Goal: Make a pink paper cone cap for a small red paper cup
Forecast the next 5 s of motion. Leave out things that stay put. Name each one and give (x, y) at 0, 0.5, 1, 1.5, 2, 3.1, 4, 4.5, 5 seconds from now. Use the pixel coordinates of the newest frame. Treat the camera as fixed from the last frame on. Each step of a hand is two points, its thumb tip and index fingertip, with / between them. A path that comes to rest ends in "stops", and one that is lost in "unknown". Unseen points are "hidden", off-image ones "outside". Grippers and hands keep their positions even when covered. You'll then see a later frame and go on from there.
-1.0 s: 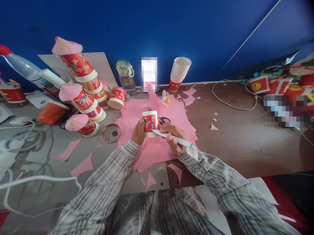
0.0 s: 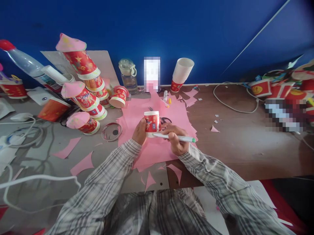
white marker with green end: (176, 138) (174, 133) (174, 133) (176, 129) (177, 127) (182, 130) (172, 140) (175, 134) (174, 128)
right hand: (167, 133)/(160, 136) (164, 131)/(160, 127) (163, 130)/(159, 126) (165, 126)/(162, 122) (168, 122)/(164, 121) (177, 121)/(167, 129) (161, 133)/(157, 139) (166, 129)/(161, 126) (164, 123)/(162, 116)

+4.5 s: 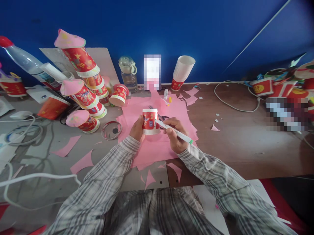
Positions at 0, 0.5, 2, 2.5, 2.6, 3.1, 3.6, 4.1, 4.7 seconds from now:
small red paper cup: (151, 121) (147, 119) (143, 116) stops
white marker with green end: (176, 133) (175, 126) (171, 118) (176, 111) (175, 108) (175, 109) (176, 110) (180, 106) (175, 99)
yellow marker cap: (170, 99) (170, 99) (170, 99) (170, 99) (170, 99) (170, 99) (170, 99) (170, 99) (166, 112)
left hand: (141, 113)/(153, 115) (137, 114)/(145, 116) (145, 121)/(135, 110) (146, 122)/(134, 110) (147, 123)/(135, 110) (147, 122)/(137, 109) (147, 122)/(137, 108) (148, 122)/(134, 107) (159, 140)/(160, 129)
right hand: (166, 127)/(161, 125) (164, 122)/(162, 115) (163, 121)/(162, 113) (167, 113)/(168, 104) (166, 110)/(168, 102) (167, 111)/(168, 103) (166, 111)/(168, 104) (172, 107)/(173, 99) (171, 100)/(169, 94)

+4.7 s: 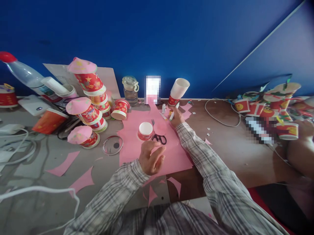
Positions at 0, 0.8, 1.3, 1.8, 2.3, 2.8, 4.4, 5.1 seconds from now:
white marker with green end: (173, 114) (190, 148) (194, 150) (187, 151) (183, 133) (174, 132) (169, 129) (169, 129)
yellow marker cap: (165, 125) (160, 144) (158, 143) (160, 144) (175, 120) (172, 120) (169, 121) (169, 121)
left hand: (162, 157)/(166, 148) (158, 146)/(162, 144) (156, 143)/(159, 142) (158, 146)/(161, 143) (152, 140)/(137, 125) (151, 137)/(142, 124) stops
right hand: (169, 115)/(168, 109) (189, 135)/(169, 134) (186, 137)/(172, 145) (174, 137)/(166, 144) (174, 128)/(174, 124) (168, 133)/(168, 124) (165, 132)/(163, 130) (154, 142)/(154, 139)

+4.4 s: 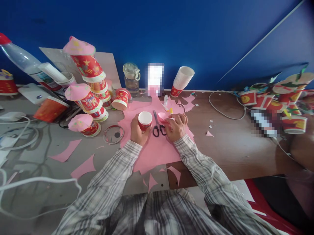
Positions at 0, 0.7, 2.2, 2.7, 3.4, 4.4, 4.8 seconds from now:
small red paper cup: (145, 121) (144, 121) (151, 124) (152, 131) (140, 118) stops
black-handled scissors: (158, 126) (157, 126) (159, 130) (159, 130) (159, 130) (153, 130) (154, 131)
pink paper cone cap: (164, 117) (164, 117) (169, 121) (157, 125) (162, 138) (150, 148) (150, 148)
left hand: (151, 126)/(141, 114) (151, 126)/(140, 114) (155, 130)/(147, 115) (159, 135)/(153, 118) (145, 122)/(134, 113) (139, 119)/(136, 116) (141, 119)/(138, 117)
right hand: (166, 124)/(163, 121) (154, 133)/(155, 130) (171, 120)/(172, 114) (165, 121)/(164, 118) (158, 125)/(159, 125) (154, 134)/(151, 134) (152, 131)/(152, 130)

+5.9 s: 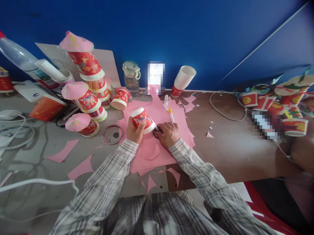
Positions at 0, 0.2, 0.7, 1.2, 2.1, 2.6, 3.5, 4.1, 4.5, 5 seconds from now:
white marker with green end: (172, 117) (172, 117) (172, 117) (172, 117) (172, 117) (174, 116) (177, 116) (177, 100) (172, 95) (171, 104)
yellow marker cap: (170, 111) (170, 111) (170, 111) (170, 111) (170, 110) (176, 105) (178, 107) (184, 93) (178, 89) (176, 95)
black-handled scissors: (158, 129) (159, 124) (161, 121) (160, 123) (158, 129) stops
right hand: (154, 131)/(156, 129) (157, 128)/(161, 124) (163, 126)/(159, 125) (160, 127)/(159, 124) (170, 122)/(171, 116) (173, 119)/(167, 115) (171, 119)/(170, 114) (169, 107)/(169, 102) (164, 104)/(165, 97) (166, 111)/(164, 104)

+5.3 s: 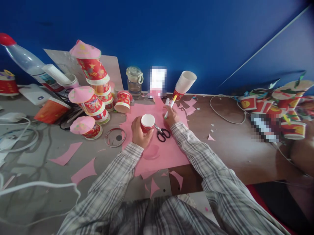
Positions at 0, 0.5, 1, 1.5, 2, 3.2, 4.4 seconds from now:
small red paper cup: (148, 123) (148, 124) (148, 124) (146, 123) (143, 122) (152, 114) (152, 114)
white marker with green end: (170, 107) (169, 105) (178, 104) (175, 120) (177, 125) (185, 118) (180, 127)
yellow marker cap: (175, 98) (173, 98) (182, 96) (178, 110) (180, 114) (189, 109) (170, 114)
pink paper cone cap: (151, 152) (151, 152) (151, 152) (151, 152) (151, 152) (151, 152) (168, 131)
left hand: (152, 129)/(144, 117) (152, 129)/(144, 117) (153, 129)/(144, 117) (151, 129)/(143, 117) (147, 128)/(138, 114) (152, 131)/(150, 120) (157, 132)/(157, 132)
right hand: (164, 115)/(161, 108) (164, 112)/(162, 106) (175, 112)/(171, 104) (168, 126)/(166, 119) (169, 131)/(167, 124) (177, 123)/(177, 115) (168, 131)/(168, 122)

